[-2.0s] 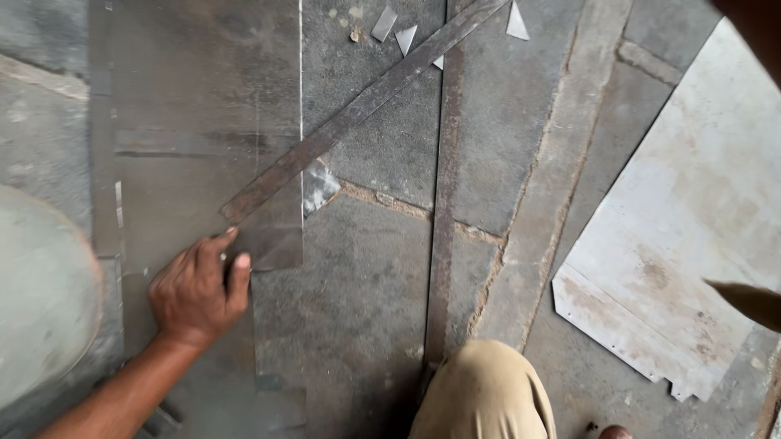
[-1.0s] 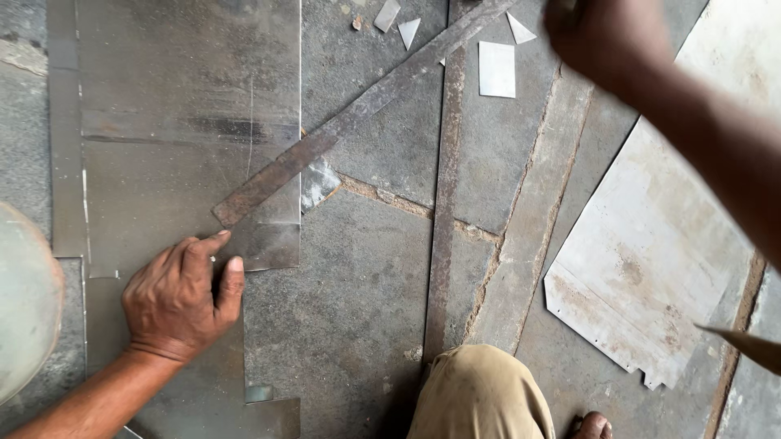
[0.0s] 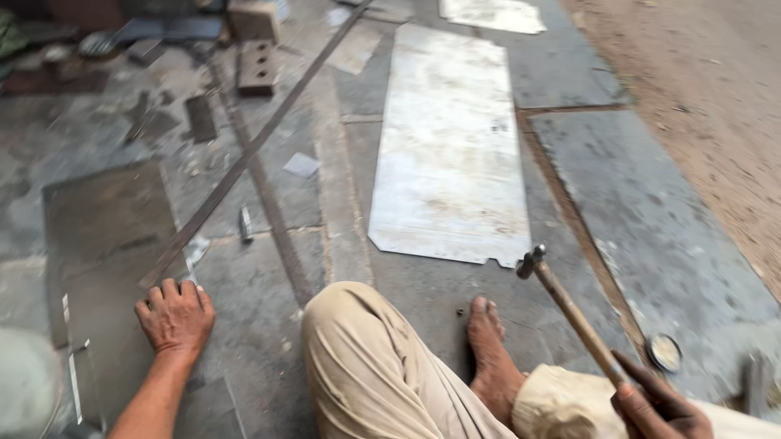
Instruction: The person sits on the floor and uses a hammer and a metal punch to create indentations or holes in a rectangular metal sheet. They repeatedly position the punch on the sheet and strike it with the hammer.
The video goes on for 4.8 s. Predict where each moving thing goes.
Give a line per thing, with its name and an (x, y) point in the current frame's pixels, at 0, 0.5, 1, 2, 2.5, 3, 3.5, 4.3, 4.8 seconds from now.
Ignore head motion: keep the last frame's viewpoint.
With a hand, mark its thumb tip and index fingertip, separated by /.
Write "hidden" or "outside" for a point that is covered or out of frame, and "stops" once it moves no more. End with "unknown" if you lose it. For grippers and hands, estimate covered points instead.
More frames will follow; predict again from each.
ball-peen hammer with wooden handle: (574, 315) (717, 343) (759, 340) (516, 269) (513, 268) (462, 275) (421, 261) (442, 259) (533, 276)
thick steel punch with flat head: (245, 223) (245, 223) (245, 223) (245, 223) (245, 223) (245, 223) (245, 223) (243, 292) (243, 258)
left hand: (203, 291)/(191, 288) (278, 247)/(269, 234) (251, 280)/(235, 280) (246, 314)/(241, 309) (253, 320)/(247, 312) (258, 319)/(252, 310) (265, 320)/(259, 306) (244, 322)/(251, 306) (233, 242)/(228, 241)
right hand: (625, 384)/(626, 362) (697, 426)/(674, 413) (709, 389)/(684, 383) (508, 305)/(514, 317) (495, 294)/(502, 302) (471, 298)/(485, 310) (436, 283)/(449, 290) (450, 286)/(460, 302) (529, 304)/(537, 318)

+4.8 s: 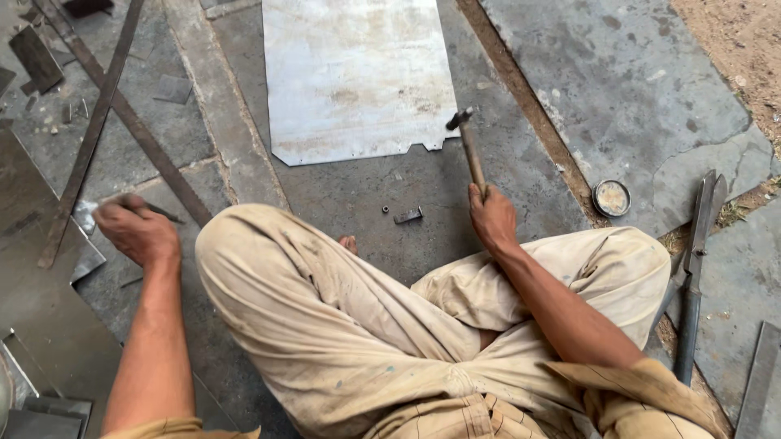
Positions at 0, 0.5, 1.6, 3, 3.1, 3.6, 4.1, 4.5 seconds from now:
ball-peen hammer with wooden handle: (471, 154) (465, 157) (472, 134) (485, 153) (487, 159) (489, 153) (481, 153) (443, 134)
large bright notched metal sheet: (356, 61) (356, 61) (365, 92) outside outside (421, 86) stops
thick steel punch with flat head: (159, 212) hidden (375, 124) (335, 132) (340, 123) (376, 131) (375, 129) (392, 134)
right hand: (470, 184)/(482, 197) (466, 196)/(480, 205) (462, 180)/(464, 202) (464, 193)/(470, 205) (467, 196)/(473, 206) (484, 193)/(487, 215) (479, 195)/(485, 211) (451, 190)/(463, 197)

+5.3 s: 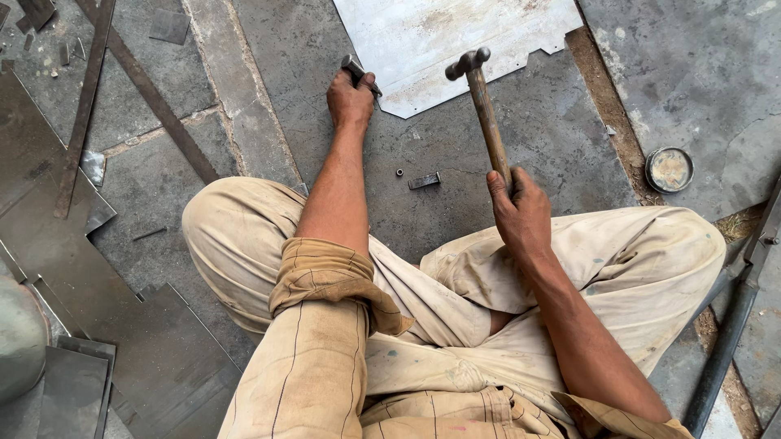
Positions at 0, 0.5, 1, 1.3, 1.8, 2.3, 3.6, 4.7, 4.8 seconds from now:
ball-peen hammer with wooden handle: (487, 122) (425, 106) (428, 251) (442, 263) stops
large bright notched metal sheet: (449, 37) (449, 37) outside outside outside (443, 8) (242, 31) stops
thick steel punch with flat head: (361, 76) (371, 77) (351, 71) (394, 61) (391, 109) (424, 63) (252, 17) (278, 165) (278, 165)
thin nail-like punch: (149, 234) (149, 234) (149, 234) (149, 234) (149, 234) (149, 234) (149, 234) (147, 238) (130, 227)
left hand: (373, 71)/(363, 72) (382, 76)/(371, 73) (382, 73)/(369, 85) (425, 73)/(415, 78) (417, 78)/(411, 107) (441, 64)/(430, 70) (262, 10)/(285, 40) (151, 236)/(144, 241) (137, 228)/(131, 232)
right hand: (491, 172)/(499, 189) (444, 160)/(463, 174) (453, 255)/(468, 262) (496, 138)/(481, 145) (531, 151)/(525, 155) (585, 157)/(581, 158) (431, 162)/(429, 151) (464, 100)/(473, 96) (480, 83)/(489, 84)

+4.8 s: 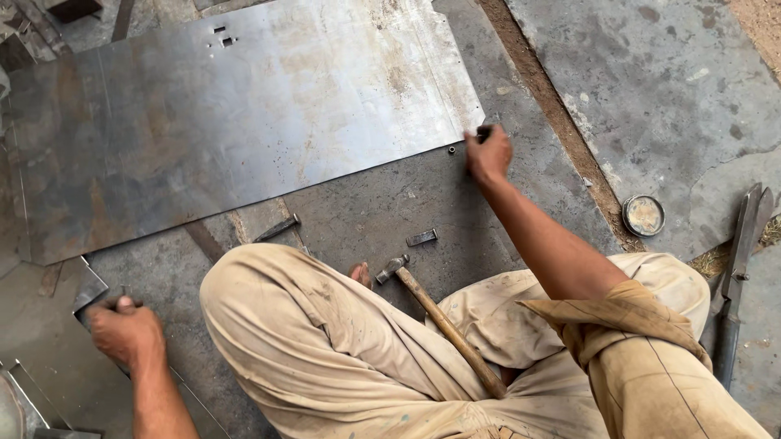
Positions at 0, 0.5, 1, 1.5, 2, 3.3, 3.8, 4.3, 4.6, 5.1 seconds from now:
ball-peen hammer with wooden handle: (442, 320) (442, 320) (442, 320) (442, 320) (441, 299) (502, 175) (512, 171) (527, 170) (524, 175) (534, 172)
large bright notched metal sheet: (244, 116) (253, 113) (250, 111) (247, 115) (247, 115) (247, 115) (247, 115) (258, 116) (261, 113) (313, 125)
thin nail-like punch: (118, 296) (182, 77) (419, 111) (438, 133) (437, 133) (448, 142) hidden hidden hidden hidden
left hand: (126, 297)/(120, 303) (187, 80)/(198, 69) (423, 107)/(419, 106) (444, 133)/(440, 133) (443, 131)/(440, 132) (448, 144)/(445, 145) (453, 147)/(455, 144) (368, 163)/(369, 156) (340, 162)/(350, 169) (423, 149)/(429, 157)
right hand: (463, 137)/(472, 137) (472, 130)/(477, 136) (467, 135)/(471, 141) (463, 155)/(471, 153) (449, 327)/(459, 322) (501, 221)/(512, 185) (501, 210)/(516, 189) (509, 198)/(519, 179) (506, 195)/(514, 179) (517, 195)/(527, 181)

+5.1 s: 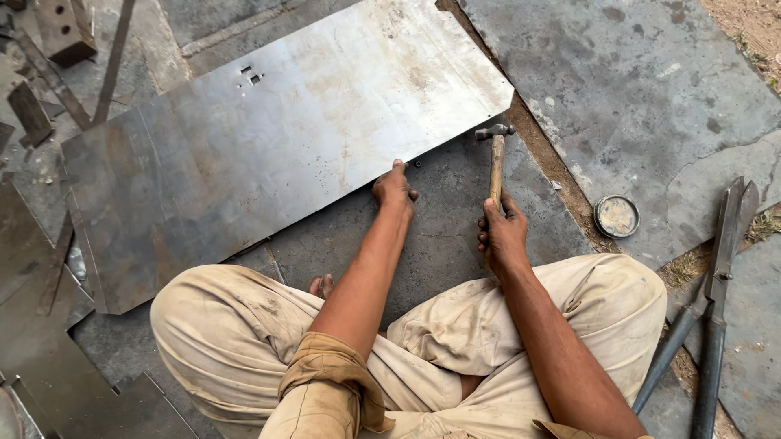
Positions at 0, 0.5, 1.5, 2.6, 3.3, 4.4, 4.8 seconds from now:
ball-peen hammer with wooden handle: (495, 178) (500, 178) (481, 192) (456, 183) (461, 185) (449, 175) (459, 162)
thin nail-like punch: hidden hidden hidden (402, 138) (408, 140) (426, 147) (412, 153)
left hand: (399, 161)/(406, 168) (420, 163)/(426, 170) (378, 167)/(395, 177) (406, 132)/(407, 129) (414, 140)/(414, 138) (425, 148)/(426, 147) (419, 149)/(420, 137)
right hand: (488, 201)/(501, 187) (491, 201)/(505, 187) (476, 218)/(490, 199) (461, 219)/(473, 193) (466, 224)/(478, 201) (466, 220)/(474, 187) (466, 201)/(477, 174)

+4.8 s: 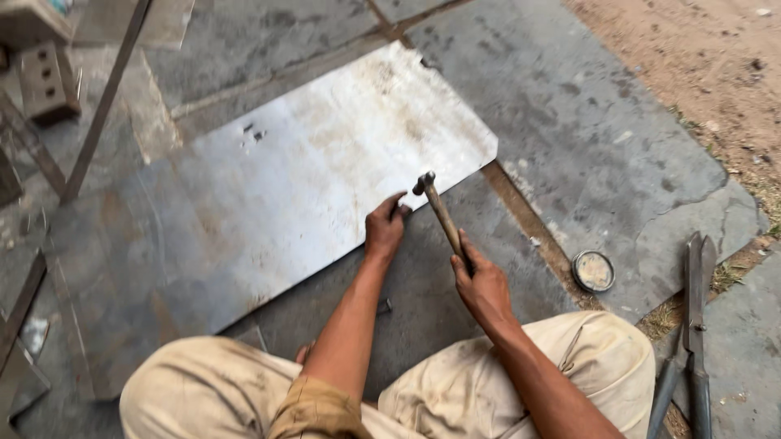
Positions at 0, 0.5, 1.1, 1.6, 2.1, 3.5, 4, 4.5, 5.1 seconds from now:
ball-peen hammer with wooden handle: (444, 222) (445, 227) (422, 309) (428, 311) (428, 311) (415, 306) (413, 305) (457, 270) (472, 286)
large bright notched metal sheet: (281, 210) (281, 210) (286, 207) (283, 212) (363, 165) (390, 155) (387, 158) (384, 168) (384, 168)
thin nail-like punch: (397, 210) (389, 202) hidden hidden hidden hidden hidden (352, 194) (372, 206)
left hand: (403, 206)/(404, 195) (389, 203)/(396, 200) (300, 255)/(316, 258) (304, 252)/(323, 264) (348, 222)/(361, 236) (343, 221)/(350, 233) (332, 223)/(338, 235) (358, 197)/(361, 193) (376, 201)/(379, 197)
right hand: (452, 257)/(461, 231) (444, 253)/(454, 242) (420, 292)/(432, 299) (403, 170)/(404, 181) (492, 174)/(491, 180) (435, 341)/(451, 340) (434, 340)/(447, 337) (465, 327)/(472, 331) (478, 333)/(483, 339)

